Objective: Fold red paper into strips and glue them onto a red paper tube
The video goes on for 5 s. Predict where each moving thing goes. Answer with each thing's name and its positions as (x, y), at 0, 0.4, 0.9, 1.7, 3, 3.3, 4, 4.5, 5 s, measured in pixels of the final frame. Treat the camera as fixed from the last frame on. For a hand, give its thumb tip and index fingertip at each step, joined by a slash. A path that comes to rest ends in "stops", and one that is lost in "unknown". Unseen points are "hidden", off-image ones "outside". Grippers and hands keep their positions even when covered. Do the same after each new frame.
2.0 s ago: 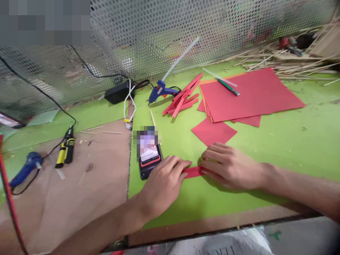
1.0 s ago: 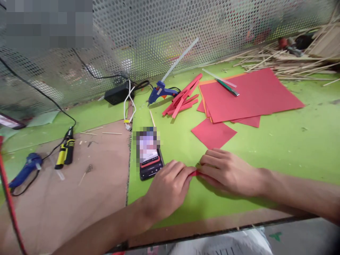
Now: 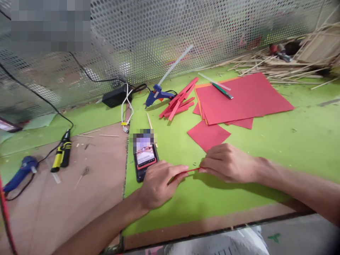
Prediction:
folded red paper strip: (192, 170) (194, 169) (192, 164) (189, 155) (204, 125) (184, 107) (182, 117) stops
red paper square: (209, 135) (209, 135) (209, 135) (209, 135) (209, 135) (209, 135) (204, 138) (199, 144) (195, 135)
left hand: (187, 173)/(187, 168) (184, 172)/(189, 166) (186, 186)/(197, 180) (175, 158)/(179, 149) (184, 131)/(200, 124) (178, 107)/(181, 101) (204, 153)/(193, 135) (191, 149)/(190, 129) (190, 129)/(183, 126)
right hand: (200, 170)/(205, 170) (199, 172)/(210, 173) (197, 174)/(203, 176) (209, 150)/(208, 155) (215, 124)/(214, 125) (221, 115)/(218, 118) (213, 124)/(211, 127) (205, 135)/(203, 129) (205, 135)/(204, 133)

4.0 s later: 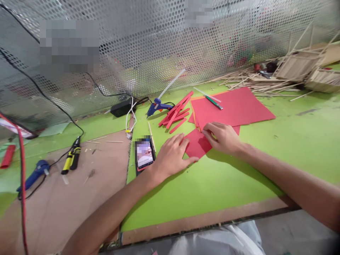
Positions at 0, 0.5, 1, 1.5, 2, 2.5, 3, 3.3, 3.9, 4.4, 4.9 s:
red paper square: (197, 144) (192, 149) (188, 141) (187, 133) (193, 144) (192, 160) (192, 157) (192, 157) (197, 160) (197, 162) (197, 163)
left hand: (198, 158)/(189, 142) (186, 154)/(185, 136) (184, 136)/(179, 133) (184, 139)/(179, 130) (192, 149)/(189, 140) (196, 161)/(193, 144) (202, 158)/(195, 143) (195, 152)/(190, 140) (195, 149)/(193, 144) stops
right hand: (205, 132)/(205, 134) (199, 141)/(197, 136) (197, 141)/(197, 139) (196, 140)/(196, 139) (200, 140)/(200, 142) (198, 151)/(192, 150) (192, 150)/(198, 154) (192, 150)/(197, 154) stops

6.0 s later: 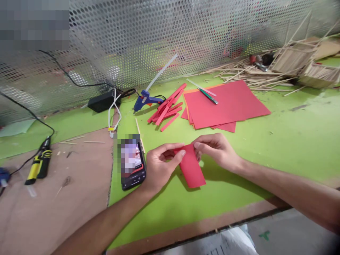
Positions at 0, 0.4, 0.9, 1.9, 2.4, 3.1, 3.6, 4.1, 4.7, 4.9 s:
red paper square: (191, 166) (191, 166) (192, 167) (194, 165) (192, 160) (194, 150) (196, 147) (195, 144) (196, 159) (196, 159)
left hand: (186, 152)/(185, 146) (187, 154)/(185, 146) (187, 153)/(185, 147) (185, 147)/(180, 135) (188, 150)/(179, 134) (189, 153)/(183, 138) (191, 155)/(185, 141) (187, 154)/(183, 139) (193, 172)/(195, 170) (194, 170)/(190, 162)
right hand: (191, 146)/(192, 154) (189, 148)/(189, 152) (190, 148)/(189, 152) (192, 143)/(194, 150) (193, 139)/(195, 146) (199, 131)/(200, 138) (201, 129)/(202, 134) (201, 127)/(202, 133) (193, 141)/(194, 145) (192, 141)/(194, 145)

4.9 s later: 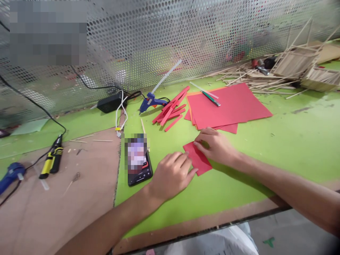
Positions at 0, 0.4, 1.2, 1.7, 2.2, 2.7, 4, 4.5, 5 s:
red paper square: (198, 159) (198, 158) (198, 161) (199, 160) (197, 163) (193, 155) (188, 155) stops
left hand: (197, 169)/(192, 161) (194, 167)/(190, 157) (194, 168)/(190, 161) (213, 212)/(207, 211) (198, 174)/(194, 156) (184, 159)/(187, 160) (189, 167)/(189, 161) (190, 169)/(190, 160) (191, 170)/(189, 162)
right hand: (195, 142)/(196, 145) (195, 142)/(196, 144) (194, 151)/(186, 148) (193, 150)/(186, 149) (191, 151)/(185, 146) (193, 163)/(188, 149) (200, 146)/(189, 144) (201, 145)/(197, 147) (198, 144)/(197, 144)

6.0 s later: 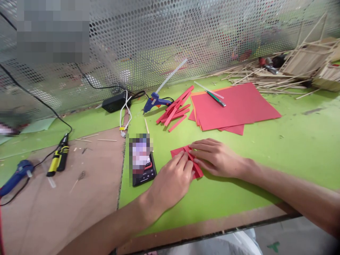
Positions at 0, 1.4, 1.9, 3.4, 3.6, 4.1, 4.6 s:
red paper square: (191, 161) (190, 164) (190, 165) (187, 168) stops
left hand: (193, 170)/(193, 160) (193, 175)/(191, 158) (192, 174)/(191, 158) (182, 167)/(190, 158) stops
right hand: (196, 160)/(188, 156) (193, 165)/(189, 158) (194, 169)/(190, 159) (207, 182)/(194, 174) stops

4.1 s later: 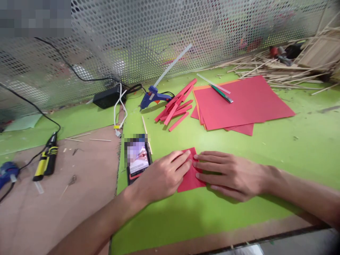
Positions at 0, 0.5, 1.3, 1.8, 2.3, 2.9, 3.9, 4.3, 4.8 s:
left hand: (184, 171)/(192, 161) (185, 171)/(192, 160) (195, 175)/(194, 160) (193, 173)/(194, 160) (199, 180)/(193, 162) stops
right hand: (212, 189)/(196, 179) (211, 188)/(196, 179) (211, 188)/(197, 180) (212, 188)/(199, 180) (214, 197)/(201, 183) (200, 173)/(194, 159) (206, 200)/(208, 190) (213, 208)/(210, 200) (199, 169)/(194, 155)

